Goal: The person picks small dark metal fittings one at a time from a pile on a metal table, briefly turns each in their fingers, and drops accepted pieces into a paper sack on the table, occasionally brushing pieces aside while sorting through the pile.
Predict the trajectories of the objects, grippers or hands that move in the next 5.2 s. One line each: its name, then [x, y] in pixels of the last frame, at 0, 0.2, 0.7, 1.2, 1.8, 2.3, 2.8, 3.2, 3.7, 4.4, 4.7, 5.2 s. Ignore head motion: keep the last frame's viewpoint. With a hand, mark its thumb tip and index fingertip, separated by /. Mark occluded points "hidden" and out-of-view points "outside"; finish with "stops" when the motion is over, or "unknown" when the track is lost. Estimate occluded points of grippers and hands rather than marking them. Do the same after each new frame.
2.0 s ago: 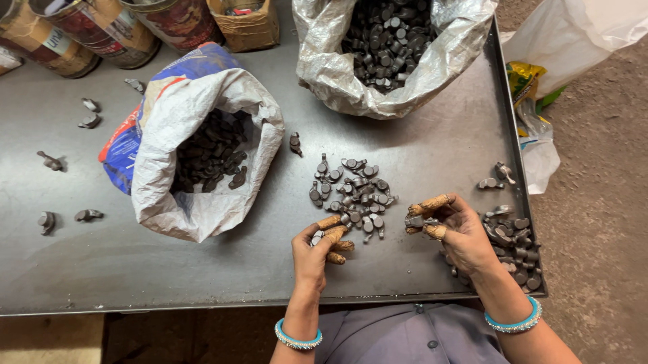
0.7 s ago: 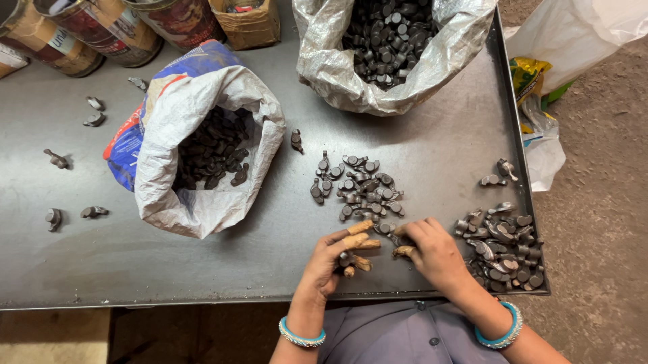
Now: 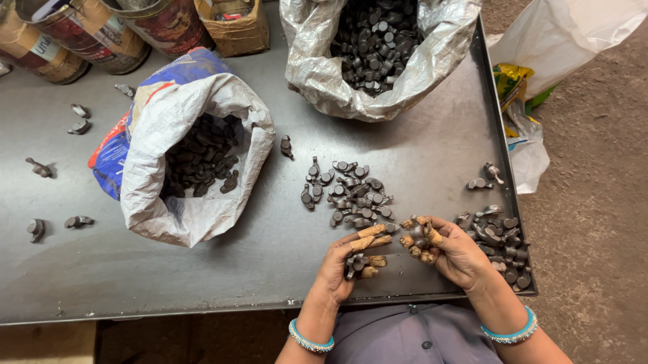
handful of dark metal fittings: [355, 265] [362, 263] [321, 246] [326, 249] [359, 262] [382, 19] hidden hidden hidden hidden hidden hidden
small dark metal fitting: [419, 236] [380, 250] hidden hidden hidden hidden hidden hidden hidden hidden hidden hidden
small dark metal fitting: hidden hidden [389, 243] [411, 226] [413, 232] [427, 227] [371, 248] hidden hidden hidden hidden hidden
small dark metal fitting: hidden hidden hidden hidden hidden hidden hidden [384, 215] [402, 226] [415, 233] [416, 232] [489, 228]
left hand: [362, 240]/[376, 230] [355, 226]/[380, 234] [309, 218]/[329, 214] [312, 220]/[334, 217] [356, 229]/[376, 232] [371, 44]/[358, 31] [367, 230]/[363, 235] [251, 175]/[240, 167] [327, 190]/[292, 142] [332, 209]/[317, 191] [336, 213]/[321, 195] [331, 234]/[307, 199]
right hand: [429, 230]/[413, 222] [400, 245]/[393, 230] [391, 257]/[388, 236] [425, 222]/[407, 215] [429, 231]/[414, 219] [440, 229]/[428, 214] [386, 252]/[384, 223] [391, 224]/[386, 200] [410, 234]/[419, 213] [424, 240]/[430, 219] [423, 239]/[432, 219] [484, 234]/[492, 215]

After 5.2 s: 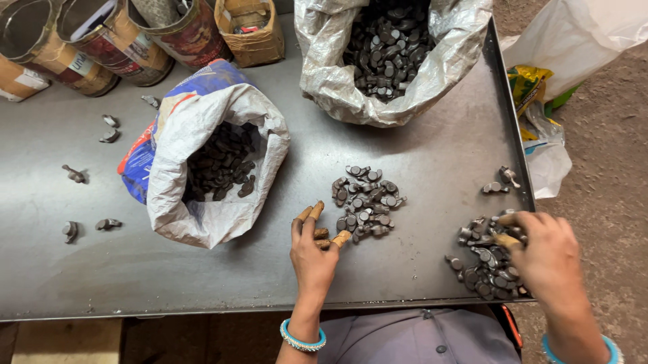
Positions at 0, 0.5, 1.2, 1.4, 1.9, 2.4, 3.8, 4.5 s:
small dark metal fitting: hidden [388, 233] [415, 231] [396, 238] hidden hidden hidden hidden
small dark metal fitting: hidden hidden hidden hidden [385, 238] [404, 239] [333, 242] [275, 188]
left hand: [344, 236]/[321, 203] [359, 246]/[337, 219] [359, 235]/[347, 219] [367, 234]/[375, 229] [348, 230]/[348, 231] [388, 239]/[387, 233] [323, 220]/[340, 227] [277, 212]/[270, 200]
right hand: [498, 238]/[506, 219] [404, 237]/[393, 218] [427, 233]/[420, 222] [409, 238]/[398, 226] [397, 243]/[388, 226] [415, 246]/[418, 225] [398, 236]/[393, 216] [387, 249]/[366, 232]

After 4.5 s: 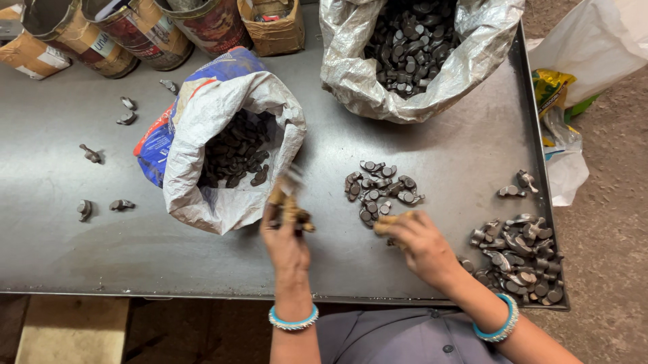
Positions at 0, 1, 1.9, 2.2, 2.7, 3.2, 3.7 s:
small dark metal fitting: hidden hidden hidden [400, 219] [397, 234] [406, 248] [304, 233]
left hand: [292, 202]/[286, 190] [361, 224]/[351, 204] [327, 210]/[326, 209] [289, 205]/[276, 188] [347, 220]/[346, 210] [397, 246]/[386, 241] [288, 204]/[296, 194]
right hand: [401, 246]/[380, 226] [383, 233]/[396, 199] [403, 230]/[402, 202] [394, 233]/[395, 203] [413, 238]/[396, 214] [417, 248]/[412, 222] [391, 234]/[386, 212]

